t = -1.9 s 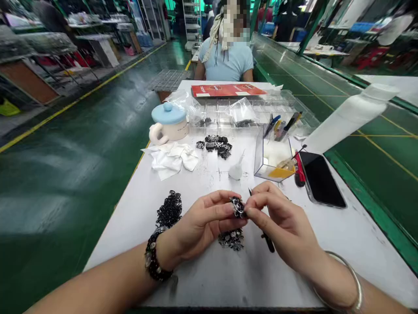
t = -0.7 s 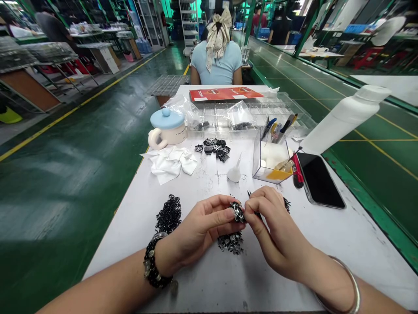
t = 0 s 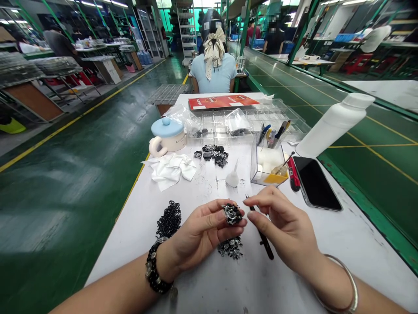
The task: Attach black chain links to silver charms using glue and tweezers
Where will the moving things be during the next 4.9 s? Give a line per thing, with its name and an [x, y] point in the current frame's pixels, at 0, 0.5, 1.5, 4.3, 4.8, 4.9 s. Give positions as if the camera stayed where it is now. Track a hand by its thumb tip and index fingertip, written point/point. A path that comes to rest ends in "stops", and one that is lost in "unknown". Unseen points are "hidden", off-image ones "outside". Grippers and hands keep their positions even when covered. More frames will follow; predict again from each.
black and silver charm: [233, 215] [232, 217] [230, 226] hidden hidden hidden
left hand: [229, 212]/[236, 206] [227, 213]/[233, 206] [227, 237]/[247, 219] unknown
right hand: [249, 213]/[244, 204] [239, 219]/[235, 213] [238, 225]/[236, 223] unknown

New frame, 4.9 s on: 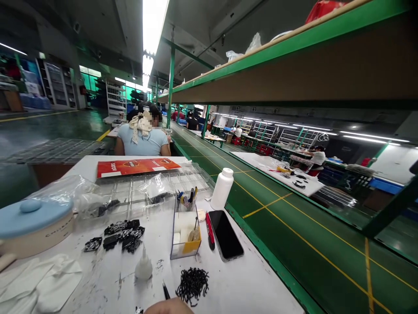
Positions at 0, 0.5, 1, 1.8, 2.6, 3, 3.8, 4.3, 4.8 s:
small white glue bottle with needle tip: [144, 268] [144, 268] [144, 268] [144, 268] [160, 270] [194, 262] [179, 308] [188, 301] outside

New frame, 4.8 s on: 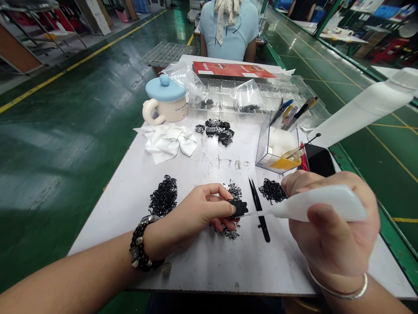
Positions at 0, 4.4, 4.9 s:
small white glue bottle with needle tip: [321, 204] [237, 162] [237, 162]
thin applicator stick: [304, 146] [317, 143] [320, 143]
right hand: [315, 207]/[317, 204] [319, 142]/[316, 131] [322, 141]/[321, 131]

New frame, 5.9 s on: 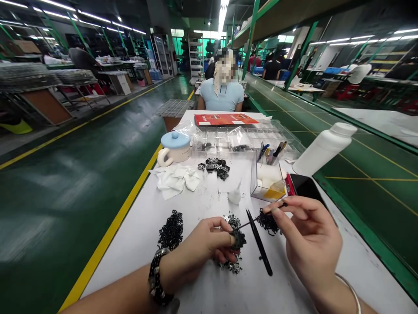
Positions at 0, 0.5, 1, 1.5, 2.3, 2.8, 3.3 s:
thin applicator stick: [266, 212] [265, 213] [264, 214] [264, 215] [293, 198] [284, 181] [266, 215]
right hand: [277, 212]/[285, 201] [275, 213]/[282, 202] [275, 213]/[284, 202] [274, 214]/[284, 204] [304, 200]/[324, 190] [297, 181]/[299, 174] [274, 213]/[281, 200]

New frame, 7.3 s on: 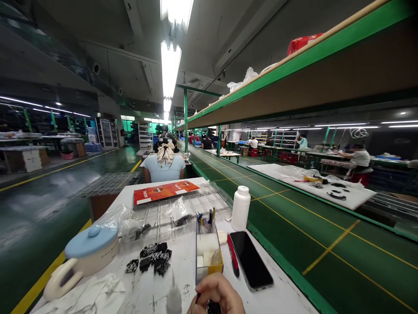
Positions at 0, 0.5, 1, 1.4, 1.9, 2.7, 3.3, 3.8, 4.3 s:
thin applicator stick: hidden hidden [242, 237] [218, 258] stops

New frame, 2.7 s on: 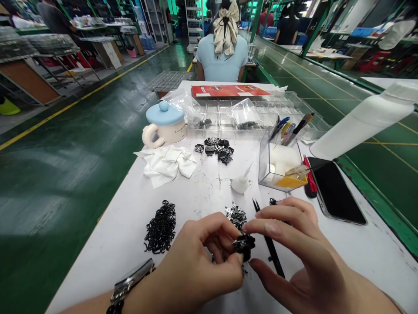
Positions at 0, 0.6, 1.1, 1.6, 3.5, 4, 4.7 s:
black and silver charm: [244, 245] [245, 245] [247, 242] [247, 249] hidden [226, 157] [226, 157]
small white glue bottle with needle tip: [240, 184] [240, 184] [240, 184] [240, 184] [240, 184] [242, 184] [389, 212]
black and silver charm: hidden hidden hidden hidden hidden [228, 218] [234, 230]
left hand: [240, 257]/[241, 251] [228, 252]/[247, 253] [234, 251]/[250, 240] [235, 259]/[242, 242] [222, 163]/[221, 157] [234, 236]/[232, 205] [238, 249]/[235, 218]
right hand: [264, 252]/[253, 235] [258, 250]/[252, 222] [258, 249]/[252, 221] [253, 242]/[242, 239] [319, 237]/[320, 231] [240, 181]/[246, 188] [406, 207]/[375, 201]

